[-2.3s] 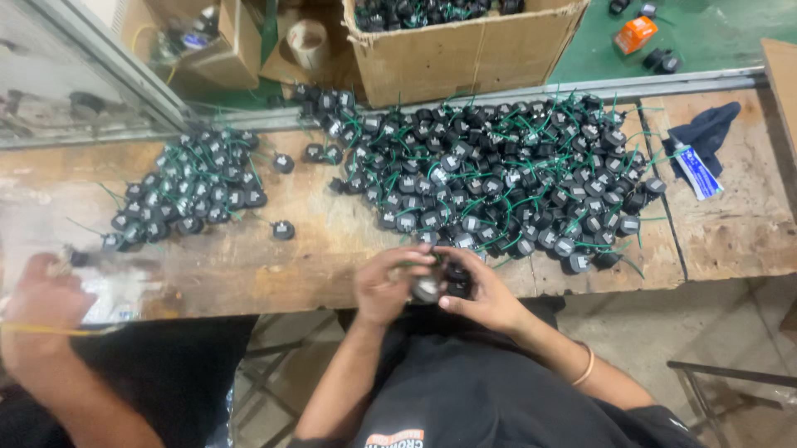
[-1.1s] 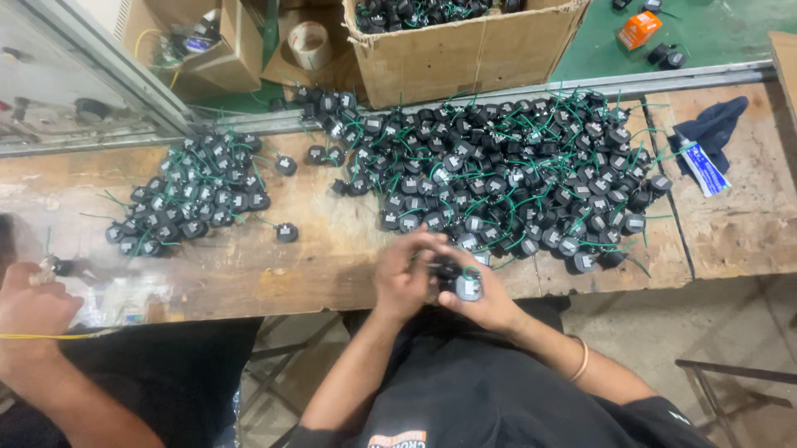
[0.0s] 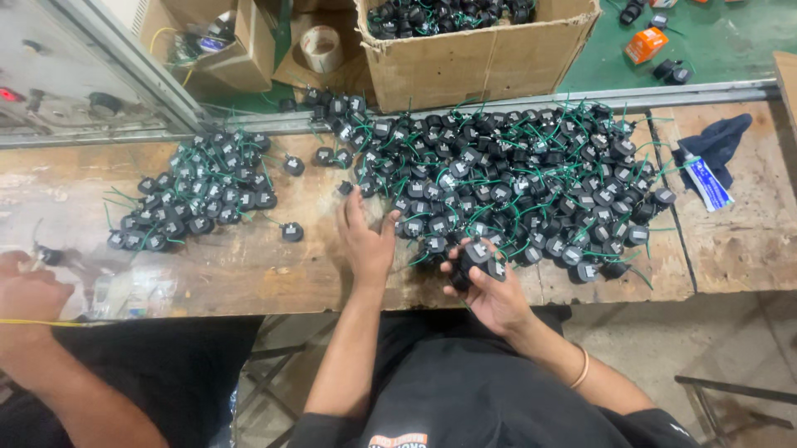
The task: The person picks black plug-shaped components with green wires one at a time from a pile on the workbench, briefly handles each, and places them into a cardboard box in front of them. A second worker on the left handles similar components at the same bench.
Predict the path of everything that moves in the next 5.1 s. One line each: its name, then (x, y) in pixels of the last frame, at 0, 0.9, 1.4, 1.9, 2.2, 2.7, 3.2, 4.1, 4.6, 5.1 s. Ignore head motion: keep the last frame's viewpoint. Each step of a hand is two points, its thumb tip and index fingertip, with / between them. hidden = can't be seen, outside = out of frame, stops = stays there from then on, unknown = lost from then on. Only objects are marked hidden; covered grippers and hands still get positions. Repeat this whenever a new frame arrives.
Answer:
black component with green wire: (494, 269) (495, 277) (485, 289) (482, 290) (492, 86) hidden hidden hidden hidden hidden
black component with green wire: (476, 255) (476, 265) (464, 275) (466, 275) hidden hidden hidden hidden hidden hidden
black component with green wire: hidden hidden hidden hidden hidden hidden hidden (370, 247) (403, 274) (438, 303)
left hand: (394, 215)/(362, 192) (429, 279)/(432, 270) (445, 276)/(446, 263) (453, 266)/(443, 261) (363, 223)/(348, 209) (400, 239)/(398, 210) (373, 223)/(374, 212) (379, 271)/(356, 262) (428, 289)/(438, 283) (424, 282)/(417, 274)
right hand: (474, 273)/(468, 248) (465, 283)/(466, 255) (449, 292)/(449, 265) (456, 280)/(452, 256) (460, 90)/(473, 54) (428, 49)/(422, 43) (488, 258)/(480, 237) (435, 317)/(439, 292) (439, 316)/(431, 271) (431, 315)/(432, 295)

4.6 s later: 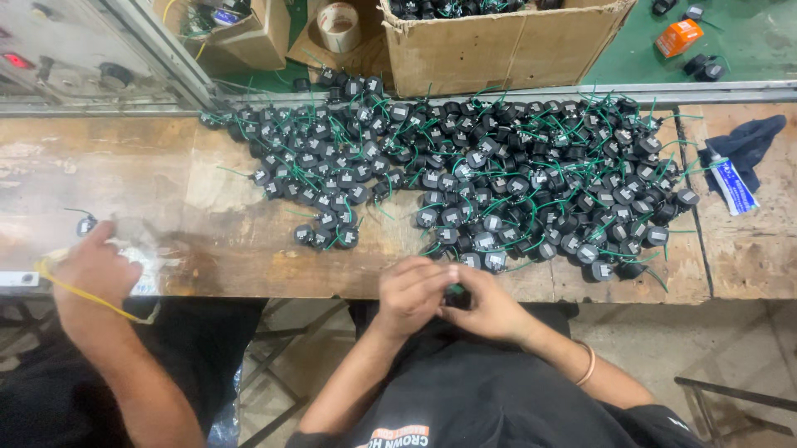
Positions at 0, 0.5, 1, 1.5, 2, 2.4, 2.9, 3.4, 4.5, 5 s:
black component with green wire: (457, 295) (463, 296) (466, 276) hidden hidden hidden hidden hidden hidden hidden
black component with green wire: (412, 264) (446, 295) hidden hidden hidden hidden hidden hidden hidden hidden
black component with green wire: hidden hidden (421, 259) (453, 296) (490, 281) (479, 290) (496, 287) (487, 271) (511, 265) hidden
black component with green wire: hidden hidden hidden hidden hidden (456, 280) (471, 276) (467, 255) (494, 251) hidden
left hand: (437, 280)/(448, 275) (432, 273)/(426, 265) (408, 242)/(414, 243) (455, 280)/(432, 271) (409, 225)/(416, 213) (448, 280)/(443, 269) (422, 246)/(413, 238) (445, 252)/(439, 247) (448, 284)/(434, 270) (367, 276)/(378, 267)
right hand: (446, 307)/(440, 262) (438, 306)/(440, 287) (450, 295)/(447, 254) (444, 319)/(445, 292) (459, 288)/(460, 258) (447, 302)/(451, 275) (461, 297)/(461, 273) (463, 277)/(461, 240) (478, 271)/(486, 238) (459, 13)/(468, 11)

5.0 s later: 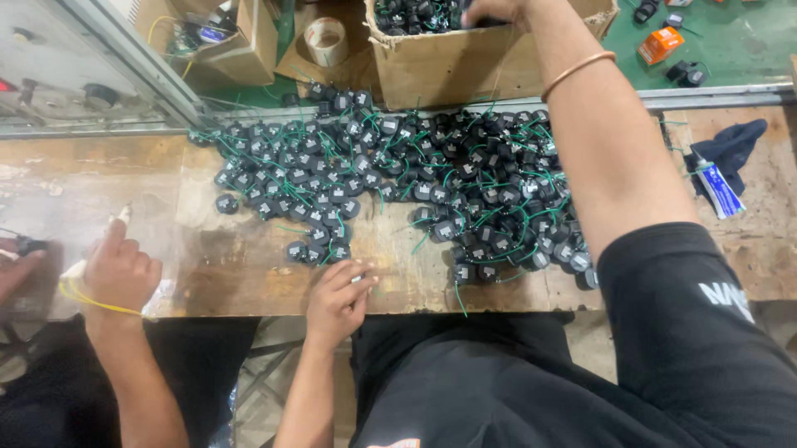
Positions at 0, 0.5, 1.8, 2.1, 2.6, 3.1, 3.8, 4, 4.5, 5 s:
black component with green wire: (361, 279) (366, 289) (486, 301) (477, 312) hidden hidden hidden hidden hidden hidden
black component with green wire: hidden hidden (438, 235) (454, 289) (459, 310) (482, 321) (478, 318) hidden hidden hidden
black component with green wire: hidden hidden hidden (429, 257) (429, 257) (440, 282) (457, 319) (473, 325) (485, 319) (526, 310)
black component with green wire: hidden hidden (419, 218) (419, 218) (419, 218) (419, 218) (419, 218) (419, 218) (419, 218) (405, 243)
left hand: (362, 288)/(372, 278) (365, 286)/(362, 279) (428, 229)/(427, 220) (446, 284)/(453, 282) (467, 308)/(448, 305) (413, 271)/(436, 265) (452, 293)/(449, 286) (464, 309)/(469, 300) (449, 290)/(434, 287) (402, 242)/(400, 237)
right hand: (446, 25)/(454, 22) (464, 54)/(465, 51) (467, 305)/(467, 277) (458, 330)/(462, 273) (456, 326)/(454, 298) (468, 332)/(458, 308) (463, 345)/(462, 294) (461, 346)/(456, 318) (464, 337)/(469, 319) (490, 316)/(497, 298)

